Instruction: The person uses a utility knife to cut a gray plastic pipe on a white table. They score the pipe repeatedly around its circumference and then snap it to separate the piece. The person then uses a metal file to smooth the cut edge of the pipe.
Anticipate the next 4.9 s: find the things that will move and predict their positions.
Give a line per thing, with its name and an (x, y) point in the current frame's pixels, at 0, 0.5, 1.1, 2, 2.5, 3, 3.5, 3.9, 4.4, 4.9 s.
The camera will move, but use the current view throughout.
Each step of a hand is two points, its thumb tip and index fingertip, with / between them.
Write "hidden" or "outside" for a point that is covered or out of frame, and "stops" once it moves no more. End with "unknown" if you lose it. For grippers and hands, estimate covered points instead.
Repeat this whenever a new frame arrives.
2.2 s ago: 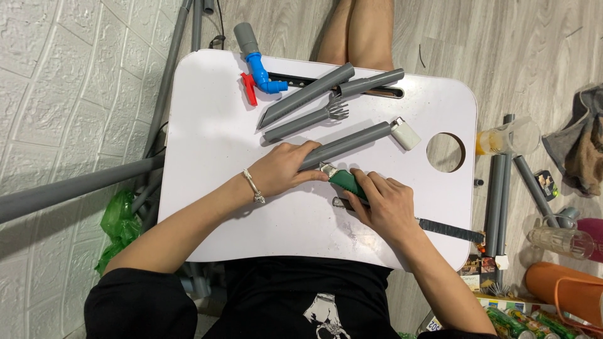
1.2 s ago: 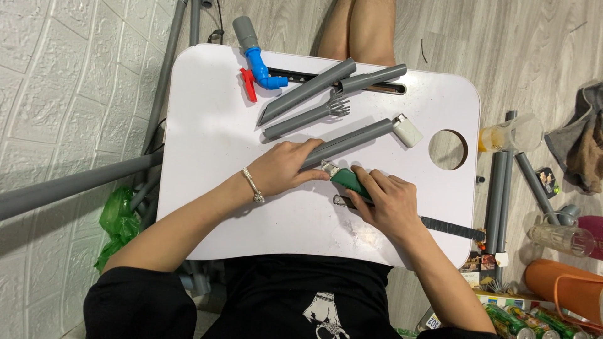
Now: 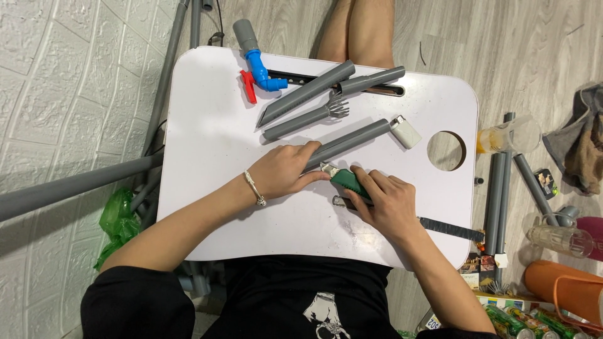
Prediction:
gray plastic pipe: (341, 145) (343, 140) (346, 138) (346, 144) (346, 143) (345, 144) (346, 144) (347, 138) (348, 133) (312, 112)
green utility knife: (353, 184) (353, 182) (354, 182) (354, 184) (354, 184) (353, 184) (353, 184) (353, 182) (372, 178) (370, 189)
left hand: (326, 173)/(319, 151) (328, 173)/(319, 143) (329, 172)/(323, 144) (327, 173)/(321, 157) (326, 173)/(321, 157) (326, 173)/(321, 157) (327, 172)/(321, 156) (329, 172)/(320, 146) (324, 160)/(325, 154) (317, 157)/(333, 142)
right hand: (348, 188)/(349, 168) (348, 187)/(352, 167) (349, 187)/(353, 167) (349, 188)/(350, 169) (349, 188)/(350, 169) (349, 189)/(350, 169) (349, 188)/(351, 169) (349, 187)/(353, 168) (365, 183)/(368, 165) (367, 197)/(368, 167)

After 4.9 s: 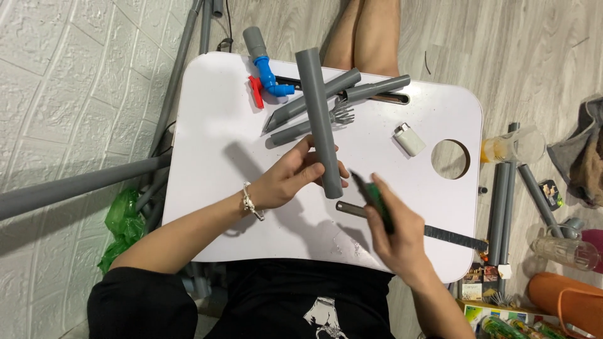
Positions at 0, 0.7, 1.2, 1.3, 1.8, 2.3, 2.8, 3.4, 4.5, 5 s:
gray plastic pipe: (318, 122) (319, 126) (317, 127) (318, 126) (317, 127) (317, 128) (316, 126) (324, 124) (360, 139) (362, 142)
green utility knife: (375, 200) (363, 205) (362, 206) (362, 205) (362, 205) (362, 204) (359, 201) (360, 198) (370, 192) (367, 194)
left hand: (323, 166)/(338, 152) (326, 173)/(339, 155) (327, 174)/(338, 153) (328, 175)/(334, 156) (329, 175)/(332, 158) (330, 174)/(332, 155) (331, 173)/(332, 152) (329, 168)/(332, 150) (334, 187)/(340, 140) (338, 181)/(342, 139)
right hand: (371, 208)/(373, 178) (363, 210)/(362, 183) (362, 209)/(361, 180) (360, 210)/(364, 182) (358, 211)/(366, 182) (356, 210)/(365, 181) (353, 208)/(364, 180) (354, 206)/(359, 178) (363, 197)/(370, 174) (363, 197)/(366, 175)

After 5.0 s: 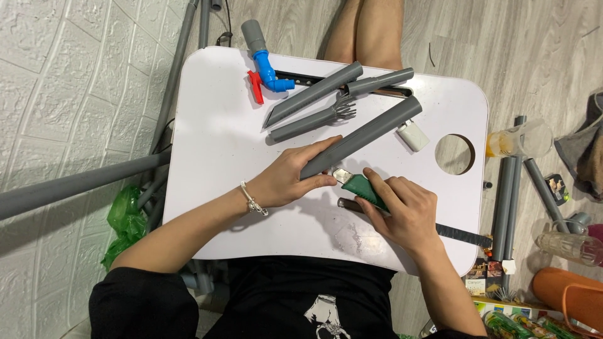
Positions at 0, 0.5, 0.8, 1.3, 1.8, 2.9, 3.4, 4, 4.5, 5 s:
gray plastic pipe: (361, 137) (360, 138) (359, 138) (358, 137) (356, 138) (355, 149) (355, 150) (354, 148) (351, 141) (354, 140)
left hand: (337, 178)/(340, 135) (336, 177)/(340, 134) (337, 177)/(339, 135) (339, 176)/(337, 136) (337, 175)/(335, 136) (336, 181)/(338, 147) (336, 181)/(337, 149) (336, 179)/(335, 147) (334, 174)/(330, 143) (336, 174)/(331, 142)

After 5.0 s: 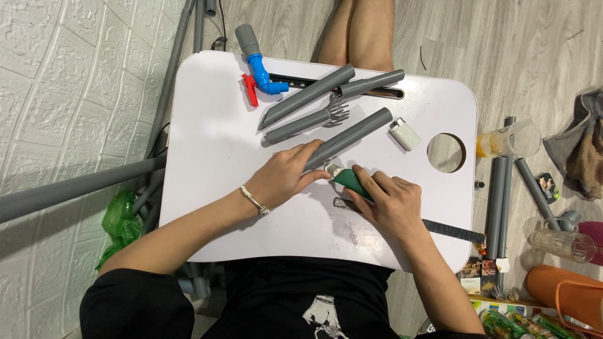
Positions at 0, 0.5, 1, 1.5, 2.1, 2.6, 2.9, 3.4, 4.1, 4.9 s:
gray plastic pipe: (346, 139) (344, 145) (344, 157) (342, 155) (339, 156) (337, 154) (337, 153) (345, 141) (349, 146) (343, 152)
green utility knife: (354, 184) (356, 186) (355, 189) (356, 188) (357, 187) (357, 185) (357, 184) (372, 182) (355, 187) (353, 188)
left hand: (329, 173)/(323, 142) (330, 178)/(327, 145) (327, 181)/(324, 158) (327, 179)/(321, 158) (328, 179)/(317, 156) (327, 178)/(314, 155) (327, 180)/(313, 156) (308, 138)/(321, 164) (311, 146)/(325, 162) (329, 182)/(324, 149)

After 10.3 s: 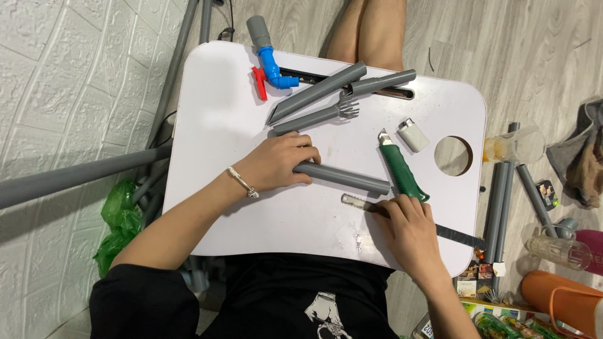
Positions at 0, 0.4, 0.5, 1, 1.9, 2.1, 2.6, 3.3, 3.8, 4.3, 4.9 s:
long metal file blade: (414, 221) (411, 226) (416, 229) (408, 215) (409, 209) (410, 208) (412, 210) stops
right hand: (376, 215)/(380, 206) (387, 216)/(379, 206) (388, 211)/(377, 198) (373, 192)/(345, 173) (369, 193)/(342, 176) (371, 194)/(343, 177) (366, 196)/(344, 176) (370, 196)/(347, 177) (366, 197)/(344, 176) (367, 200)/(344, 176) (371, 200)/(348, 178)

